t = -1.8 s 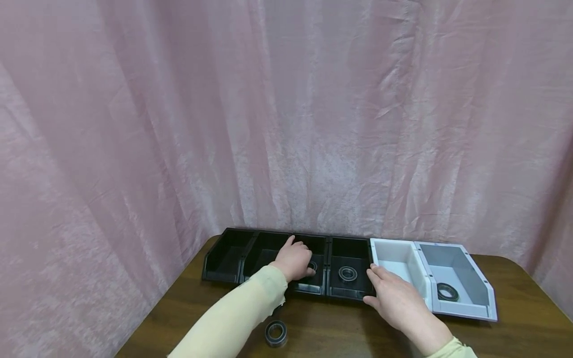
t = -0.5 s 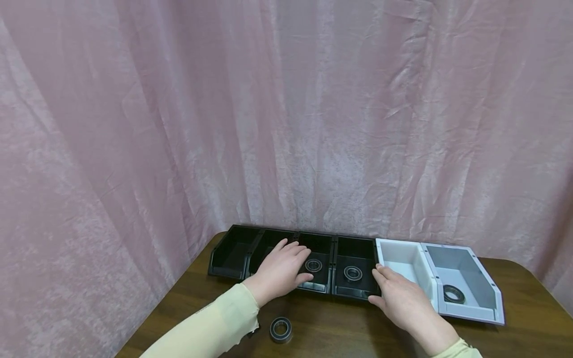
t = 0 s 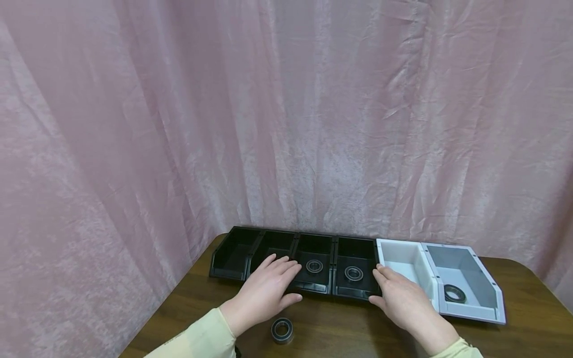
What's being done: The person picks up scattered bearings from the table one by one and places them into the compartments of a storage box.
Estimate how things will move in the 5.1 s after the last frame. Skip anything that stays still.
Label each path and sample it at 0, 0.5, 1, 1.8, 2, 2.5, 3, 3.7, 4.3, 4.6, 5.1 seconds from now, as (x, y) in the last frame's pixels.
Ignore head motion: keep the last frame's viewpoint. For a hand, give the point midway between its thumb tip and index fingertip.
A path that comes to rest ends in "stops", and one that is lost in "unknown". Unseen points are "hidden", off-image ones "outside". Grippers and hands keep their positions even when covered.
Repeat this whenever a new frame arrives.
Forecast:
metal ball bearing: (282, 330) (282, 330) (282, 330) (282, 330) (282, 330) (282, 330) (282, 330) (282, 329) (282, 329) (281, 329) (282, 318)
left hand: (299, 280) (292, 299) (289, 311) unknown

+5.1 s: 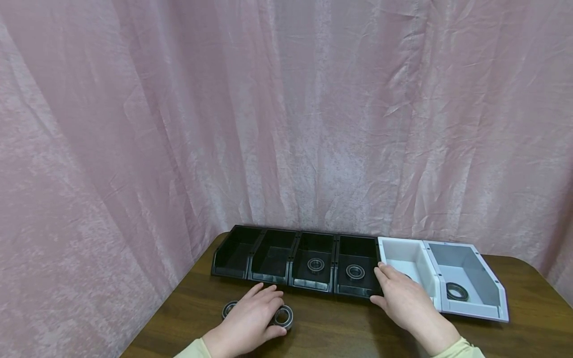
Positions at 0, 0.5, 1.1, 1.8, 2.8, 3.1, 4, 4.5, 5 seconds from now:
metal ball bearing: (283, 316) (281, 305) (279, 293) (274, 279) (271, 261) (271, 257) (274, 255) (275, 256) (277, 259)
left hand: (283, 319) (281, 306) (278, 295) (273, 280) (270, 261) (271, 257) (273, 255) (273, 258) (275, 260)

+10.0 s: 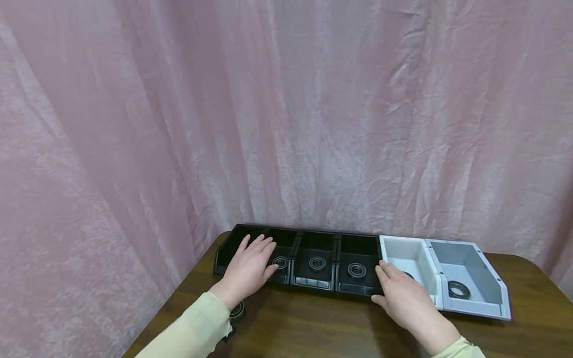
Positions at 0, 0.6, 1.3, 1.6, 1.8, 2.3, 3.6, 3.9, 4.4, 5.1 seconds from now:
left hand: (274, 254) (269, 263) (259, 278) (256, 286) (252, 290) (243, 299) (238, 306) stops

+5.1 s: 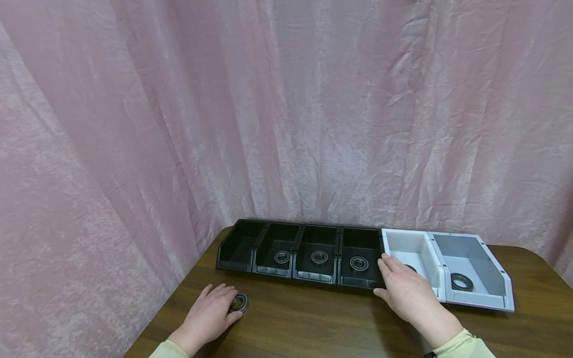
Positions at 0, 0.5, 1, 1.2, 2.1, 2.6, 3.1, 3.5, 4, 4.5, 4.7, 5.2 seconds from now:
metal ball bearing: (238, 302) (238, 302) (238, 304) (237, 303) (239, 293) (240, 287) (240, 281) (240, 275) (241, 266) (241, 256) (241, 253) (241, 246)
left hand: (238, 304) (238, 305) (238, 305) (238, 305) (239, 294) (240, 289) (240, 281) (239, 276) (239, 266) (239, 258) (239, 254) (239, 248)

